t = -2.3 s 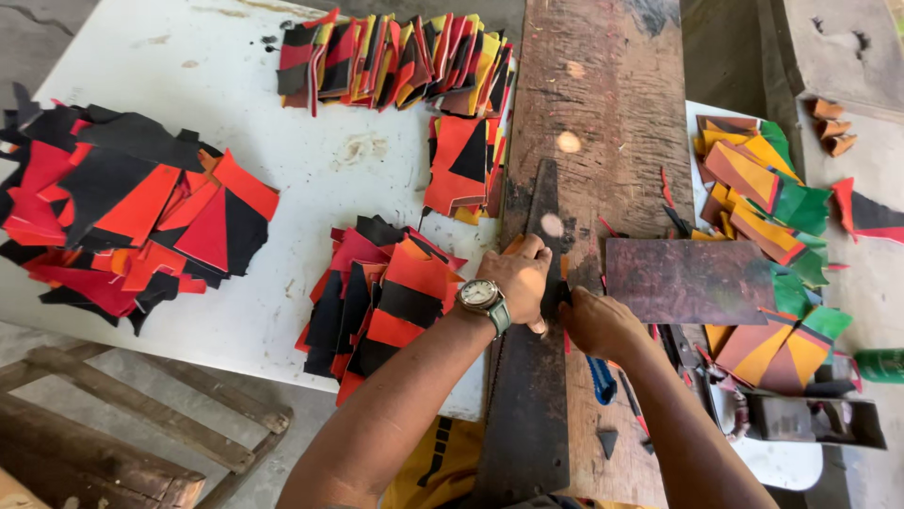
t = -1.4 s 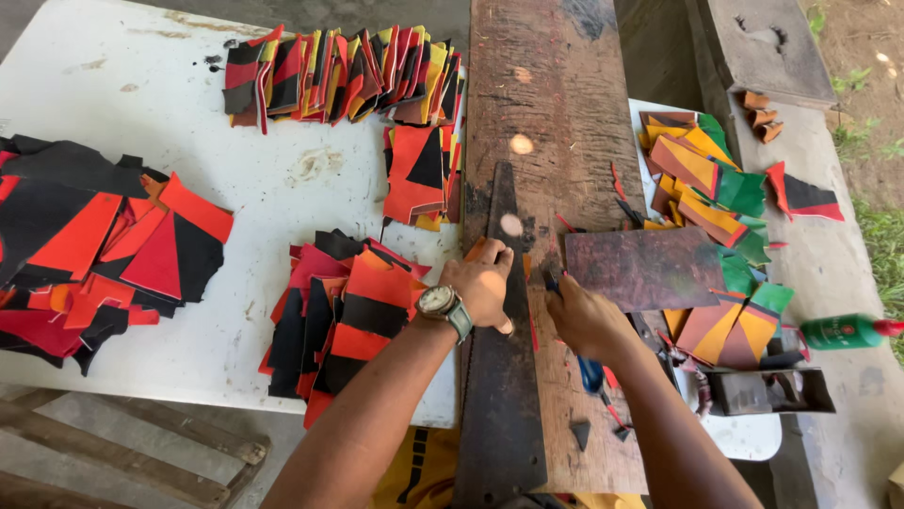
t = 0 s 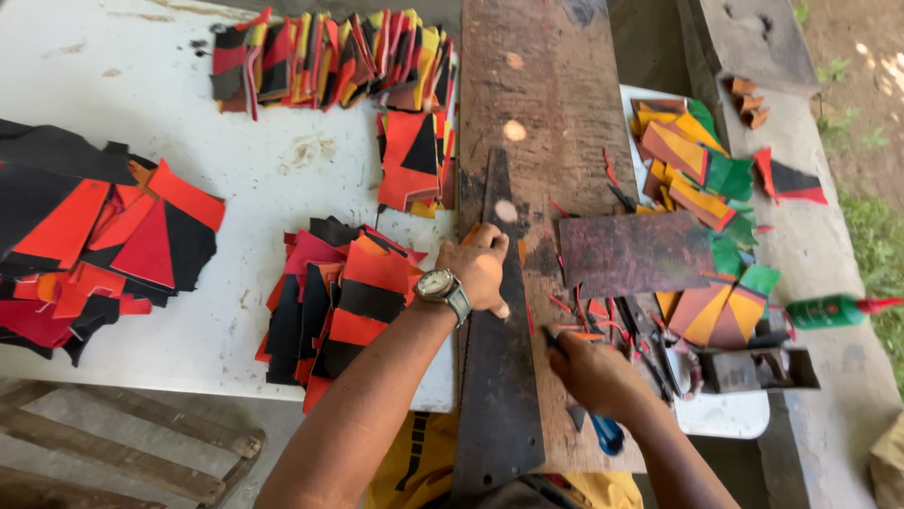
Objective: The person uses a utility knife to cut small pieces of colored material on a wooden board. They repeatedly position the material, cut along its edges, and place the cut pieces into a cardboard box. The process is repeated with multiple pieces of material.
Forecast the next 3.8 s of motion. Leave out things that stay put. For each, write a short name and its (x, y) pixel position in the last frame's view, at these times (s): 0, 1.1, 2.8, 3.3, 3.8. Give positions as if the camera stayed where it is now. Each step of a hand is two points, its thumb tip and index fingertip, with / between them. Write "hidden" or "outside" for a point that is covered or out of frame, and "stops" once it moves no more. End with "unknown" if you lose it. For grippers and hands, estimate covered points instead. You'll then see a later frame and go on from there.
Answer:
blue utility knife: (603, 424) (583, 339) hidden hidden hidden
dark tapered saw blade: (500, 342) (501, 337) (502, 179) (500, 180) (513, 249)
left hand: (504, 316)/(504, 236) (508, 320)/(506, 237) (520, 287)/(506, 213) (531, 294)/(513, 222) (521, 290)/(527, 212)
right hand: (553, 354)/(560, 347) (548, 278)/(560, 286) unknown

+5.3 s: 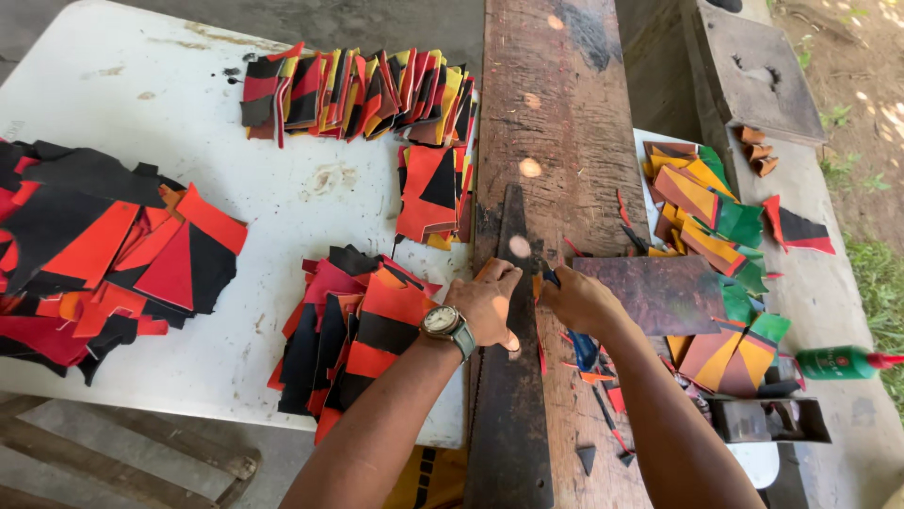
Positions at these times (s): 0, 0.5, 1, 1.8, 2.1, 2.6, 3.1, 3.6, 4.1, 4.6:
blue utility knife: (582, 345) (577, 396) (647, 459) (804, 452) stops
orange, black and red patchwork piece: (537, 290) (537, 290) (537, 290) (473, 276) (525, 306) (529, 347) (511, 316) (558, 279) (544, 284) (542, 281)
dark brown rectangular template: (651, 294) (651, 294) (651, 294) (651, 294) (651, 294) (651, 294) (629, 269) (612, 340) (603, 327) (607, 326)
dark tapered saw blade: (511, 370) (511, 376) (500, 371) (482, 354) (509, 410) stops
left hand: (515, 347)/(516, 268) (514, 348)/(517, 270) (491, 314)/(475, 256) (426, 240)/(412, 245) (448, 259)/(429, 264) (496, 337)/(496, 328) (435, 260)/(486, 278) (495, 249)/(547, 287) (485, 252)/(549, 285) (532, 307)/(537, 314)
right hand: (543, 284)/(562, 286) (542, 329)/(552, 330) (580, 358)/(597, 356) (464, 476)/(450, 406) (531, 340)/(524, 301) (600, 289)/(592, 293) (623, 252)/(631, 240) (590, 311)/(591, 302) (592, 300)/(592, 294) (594, 301)/(598, 295)

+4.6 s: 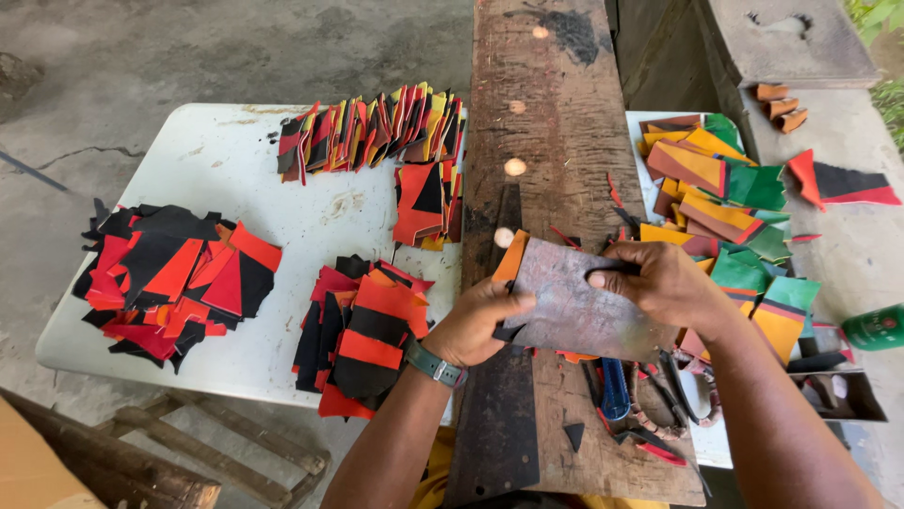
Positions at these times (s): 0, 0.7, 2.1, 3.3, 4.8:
right hand: (594, 284)/(603, 278) (590, 282)/(594, 259) (580, 315)/(588, 247) (598, 374)/(576, 286) (592, 375)/(581, 298)

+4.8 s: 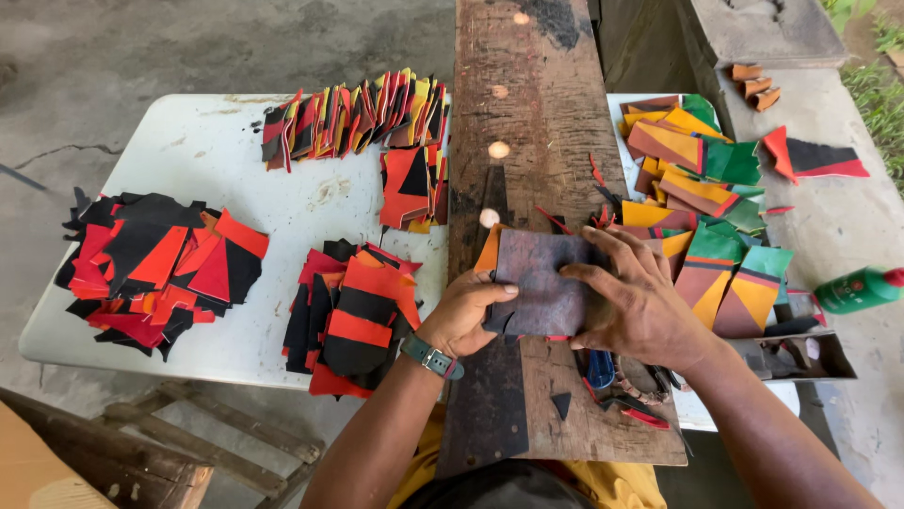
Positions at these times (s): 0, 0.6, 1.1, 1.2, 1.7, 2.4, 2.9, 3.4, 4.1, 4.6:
orange, black and red patchwork piece: (487, 254) (496, 253) (492, 255) (493, 255) (510, 285) (521, 290) (519, 273) (522, 278) (531, 283) (533, 280)
dark brown rectangular template: (571, 286) (579, 285) (581, 283) (582, 283) (611, 233) (582, 288) (609, 284) (613, 286) (621, 287) (627, 285)
left hand: (511, 287)/(521, 279) (513, 273)/(533, 274) (509, 286)/(526, 270) (508, 288)/(524, 271) (488, 269)/(510, 267) (516, 272)/(517, 226) (507, 258)/(505, 239) (510, 271)/(500, 225) (521, 272)/(518, 243) (521, 272)/(515, 236)
right hand: (578, 349)/(566, 274) (586, 351)/(573, 274) (577, 334)/(565, 273) (579, 334)/(566, 273) (618, 303)/(631, 228) (560, 343)/(568, 255) (626, 278)/(643, 236) (629, 275)/(641, 233) (638, 281)/(657, 235) (642, 278)/(663, 234)

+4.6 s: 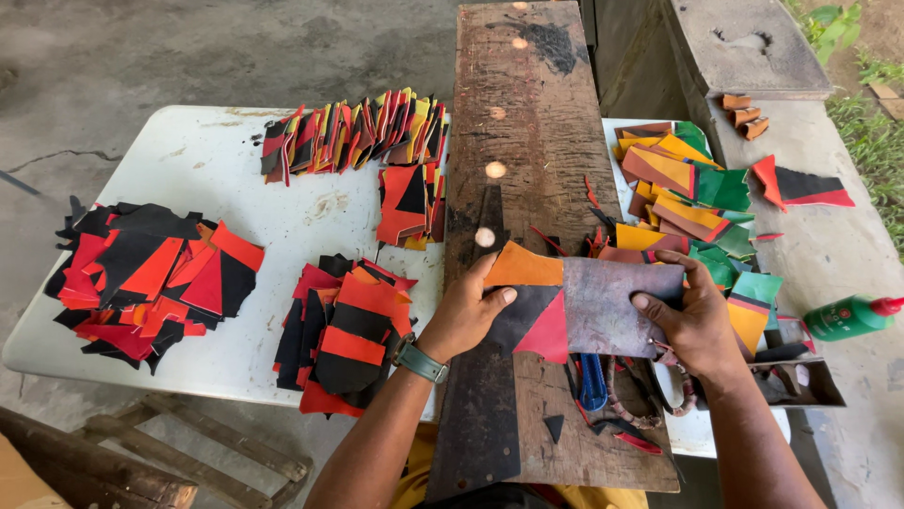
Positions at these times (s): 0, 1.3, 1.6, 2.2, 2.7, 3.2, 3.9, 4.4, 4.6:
left hand: (516, 291)/(510, 255) (469, 256)/(505, 265) (505, 270)/(512, 280) (499, 274)/(508, 280) (500, 287)/(508, 291) (499, 283)/(502, 290) (508, 275)/(504, 277) (506, 280)/(505, 279) (508, 278)/(508, 272)

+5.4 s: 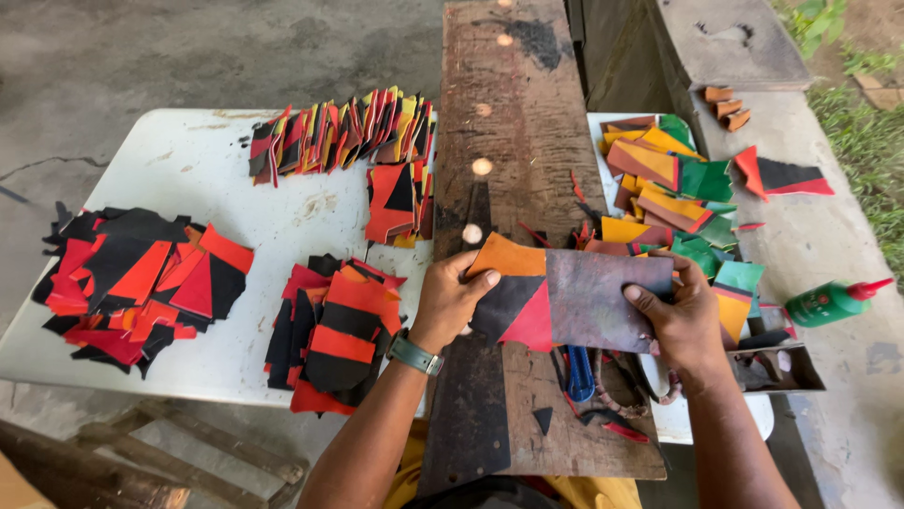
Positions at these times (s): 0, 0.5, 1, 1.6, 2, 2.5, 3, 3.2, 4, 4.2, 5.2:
orange, black and red patchwork piece: (510, 291) (507, 287) (507, 299) (510, 301) (510, 294) (487, 278) (573, 291) (703, 211) (782, 181) (782, 181) hidden
dark brown rectangular template: (607, 300) (610, 296) (602, 314) (603, 318) (607, 311) (589, 304) (646, 316) (646, 316) (646, 316) (547, 320) (501, 292)
left hand: (497, 275)/(496, 260) (492, 275)/(487, 258) (495, 278)/(490, 263) (496, 283)/(496, 266) (497, 279)/(494, 264) (469, 265)/(459, 259) (552, 269)/(548, 247) (523, 268)/(520, 249) (590, 360)/(587, 344) (573, 400)/(571, 379) (370, 322)/(344, 296)
right hand: (628, 289)/(650, 255) (632, 299)/(650, 278) (636, 300)/(646, 285) (656, 301)/(662, 279) (652, 300)/(664, 282) (640, 303)/(650, 285) (597, 320)/(600, 286) (720, 241)/(720, 224) (664, 245)/(678, 230) (613, 306)/(621, 292) (586, 338)/(601, 250)

